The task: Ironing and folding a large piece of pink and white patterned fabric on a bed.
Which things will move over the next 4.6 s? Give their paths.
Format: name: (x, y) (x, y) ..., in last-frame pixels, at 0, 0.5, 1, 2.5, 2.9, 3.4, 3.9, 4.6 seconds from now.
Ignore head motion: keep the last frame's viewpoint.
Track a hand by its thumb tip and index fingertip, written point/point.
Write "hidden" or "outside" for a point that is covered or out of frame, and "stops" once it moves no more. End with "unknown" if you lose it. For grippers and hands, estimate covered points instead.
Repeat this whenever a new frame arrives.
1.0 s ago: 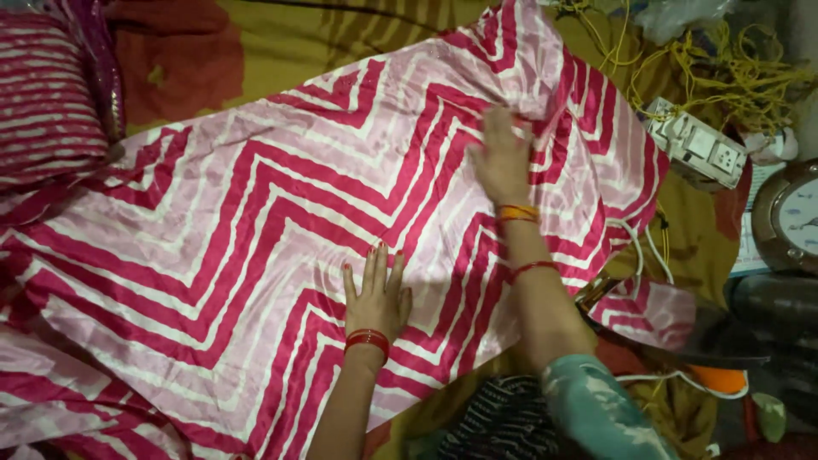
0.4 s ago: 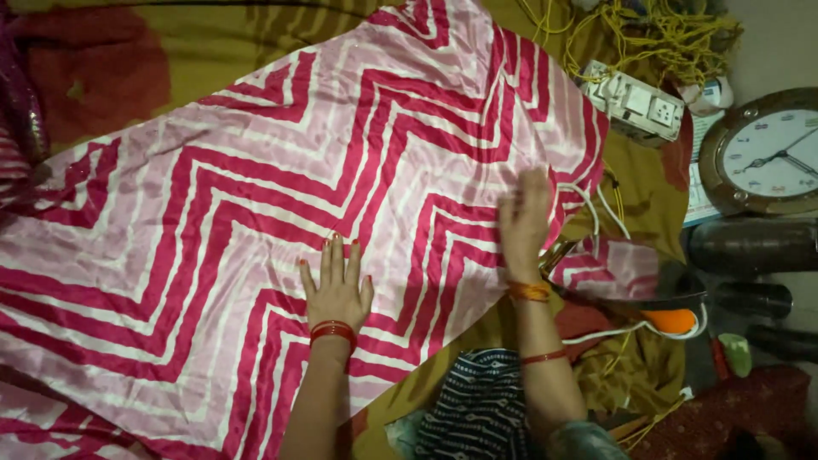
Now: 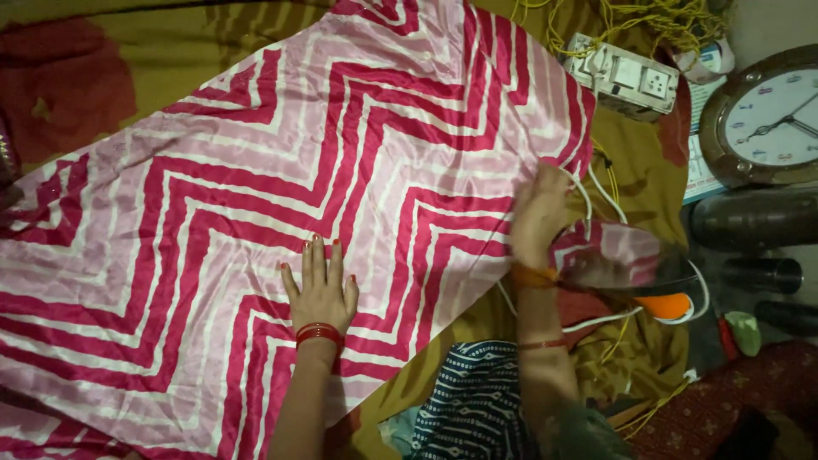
orange and white electric iron: (626, 272) (626, 272) (626, 272) (626, 272) (579, 249) (424, 314) (285, 297) (262, 341)
pink and white zigzag fabric: (275, 217) (275, 206) (258, 209) (256, 209) (259, 201) stops
left hand: (349, 276)/(333, 242) (352, 274)/(339, 239) (458, 317)/(468, 282) (403, 317)/(417, 287) (367, 341)/(372, 305) (265, 349)/(256, 308) (259, 343)/(229, 313) (211, 335)/(151, 304)
right hand: (522, 184)/(526, 171) (489, 246)/(492, 239) (473, 289)/(484, 286) (605, 327)/(632, 326) (590, 264)/(605, 257) (435, 287)/(431, 282) (264, 287)/(287, 262) (238, 343)/(261, 311)

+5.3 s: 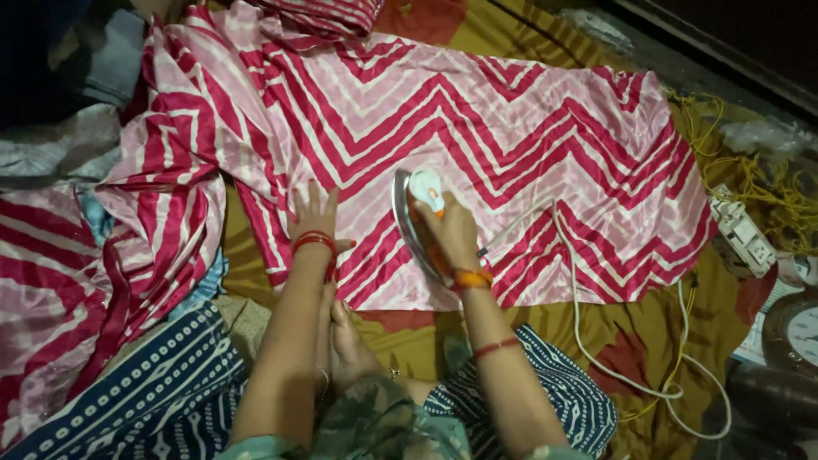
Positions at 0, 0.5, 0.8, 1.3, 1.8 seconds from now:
orange and white electric iron: (427, 222) (401, 243) (409, 277) (454, 311) (477, 316)
pink and white zigzag fabric: (415, 172) (415, 172) (398, 171) (427, 226) (427, 226)
left hand: (354, 248)/(341, 186) (343, 253)/(319, 189) (292, 232)/(250, 207) (385, 244)/(372, 223) (383, 305)/(356, 255)
right hand: (417, 203)/(437, 203) (385, 228)/(411, 224) (393, 262)/(419, 255) (446, 293)/(465, 290) (477, 301)/(497, 302)

